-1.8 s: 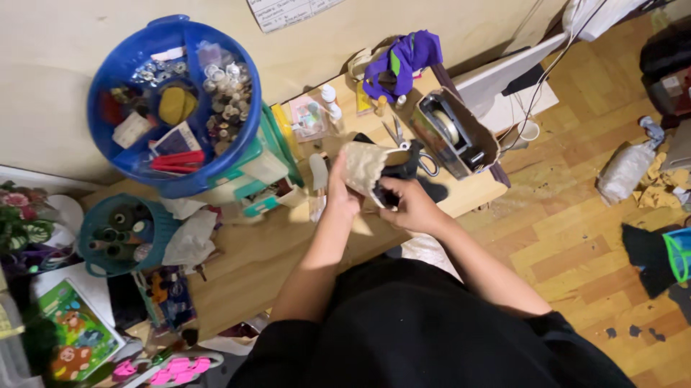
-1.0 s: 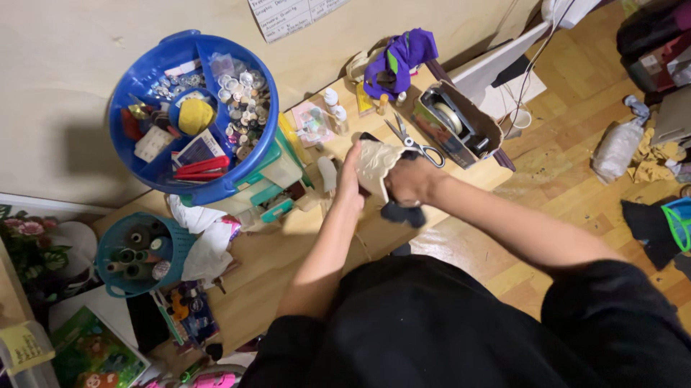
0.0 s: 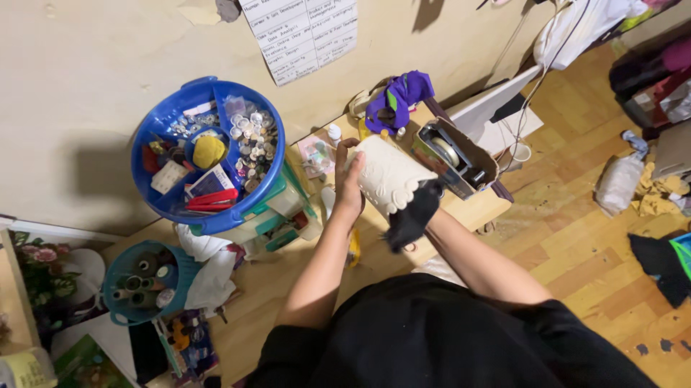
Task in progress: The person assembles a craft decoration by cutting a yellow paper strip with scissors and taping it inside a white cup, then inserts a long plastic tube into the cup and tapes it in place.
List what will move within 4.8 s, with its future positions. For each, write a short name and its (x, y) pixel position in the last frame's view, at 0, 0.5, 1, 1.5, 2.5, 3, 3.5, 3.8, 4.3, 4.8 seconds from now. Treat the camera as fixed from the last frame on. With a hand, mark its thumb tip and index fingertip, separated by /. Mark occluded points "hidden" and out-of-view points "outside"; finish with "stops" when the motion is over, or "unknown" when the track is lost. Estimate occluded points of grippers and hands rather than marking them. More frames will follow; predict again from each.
cream scalloped plastic cup: (391, 177) (400, 161) (424, 142) (412, 164) (375, 157) (394, 162) (410, 157) (414, 155) (374, 153) (394, 165)
black cloth: (413, 217) (405, 203) (437, 184) (429, 208) (465, 161) (440, 174) (425, 211) (417, 231) (458, 163) (420, 164)
left hand: (360, 155)/(358, 144) (398, 133)/(367, 127) (391, 131)/(361, 109) (393, 143)/(386, 115) (333, 140)/(368, 127) (360, 136)/(356, 141) (376, 132)/(368, 134) (394, 140)/(362, 125) (386, 153)/(339, 141) (420, 169)/(367, 135)
right hand: (377, 188)/(367, 167) (389, 185)/(374, 169) (408, 153)/(399, 133) (390, 173)/(380, 154) (465, 153)/(462, 145) (385, 179)/(376, 157) (428, 200)/(419, 195) (421, 212)/(405, 191) (446, 159)/(443, 156) (420, 141)/(414, 131)

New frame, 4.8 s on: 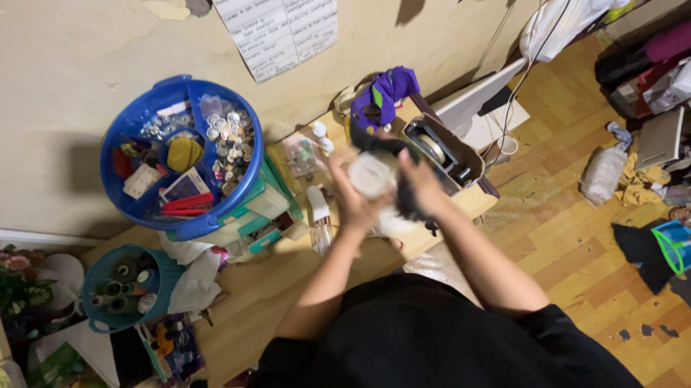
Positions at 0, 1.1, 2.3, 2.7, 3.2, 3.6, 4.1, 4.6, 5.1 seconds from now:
cream scalloped plastic cup: (374, 183) (376, 183) (383, 187) (381, 185) (338, 166) (348, 171) (377, 167) (343, 157) (325, 173)
black cloth: (402, 178) (419, 183) (460, 168) (411, 191) (393, 197) (397, 178) (386, 224) (364, 183) (409, 188)
left hand: (400, 188)/(345, 152) (371, 182)/(363, 167) (401, 215)/(356, 161) (397, 220)/(362, 153) (296, 164)/(326, 142) (320, 166)/(346, 151) (352, 172)/(368, 162) (305, 147)/(328, 137) (288, 171)/(311, 156)
right hand: (401, 155)/(396, 143) (425, 183)/(416, 173) (473, 158)/(473, 154) (410, 186)/(405, 148) (419, 184)/(404, 179) (391, 210)/(391, 172) (388, 191)/(361, 170) (387, 221)/(374, 192) (425, 210)/(413, 195)

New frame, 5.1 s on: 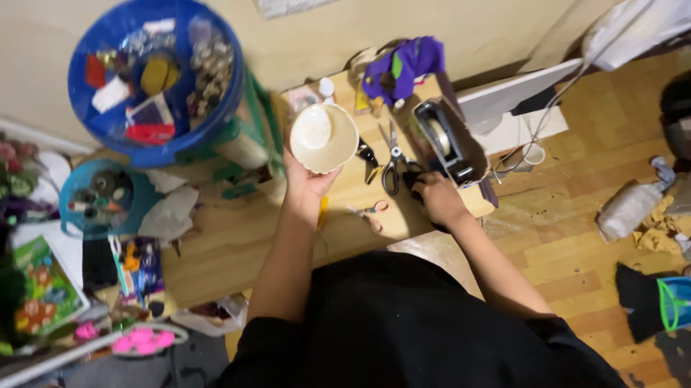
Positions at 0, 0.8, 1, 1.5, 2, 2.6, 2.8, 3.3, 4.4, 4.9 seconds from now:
cream scalloped plastic cup: (323, 137) (268, 225) (262, 221) stops
black cloth: (416, 179) (428, 211) stops
clear spray bottle with white top: (317, 179) (317, 179) (317, 179) (328, 177) (305, 167) (258, 150) (256, 159) (273, 156) (424, 213) (476, 224)
yellow paper strip: (322, 210) (322, 210) (322, 210) hidden hidden hidden hidden (339, 174) (473, 232) (545, 232)
crumpled clear plastic wrapper: hidden hidden (316, 206) (336, 205) (336, 205) (336, 205) (335, 194) (343, 164) (442, 202) (488, 212)
left hand: (289, 124)/(317, 116) (232, 236)/(249, 238) (216, 233)/(218, 226) (221, 213)/(215, 202) (313, 157)/(312, 153) (278, 153)/(261, 144) (275, 164)/(253, 150) (291, 164)/(271, 151) (435, 195)/(444, 192) (488, 201)/(494, 204)
right hand: (421, 205)/(415, 186) (278, 215)/(281, 212) (295, 187)/(304, 188) (319, 178)/(325, 178) (309, 206)/(319, 169) (333, 186)/(332, 177) (326, 202)/(329, 187) (346, 175)/(342, 169) (473, 229)/(466, 215) (544, 229)/(536, 212)

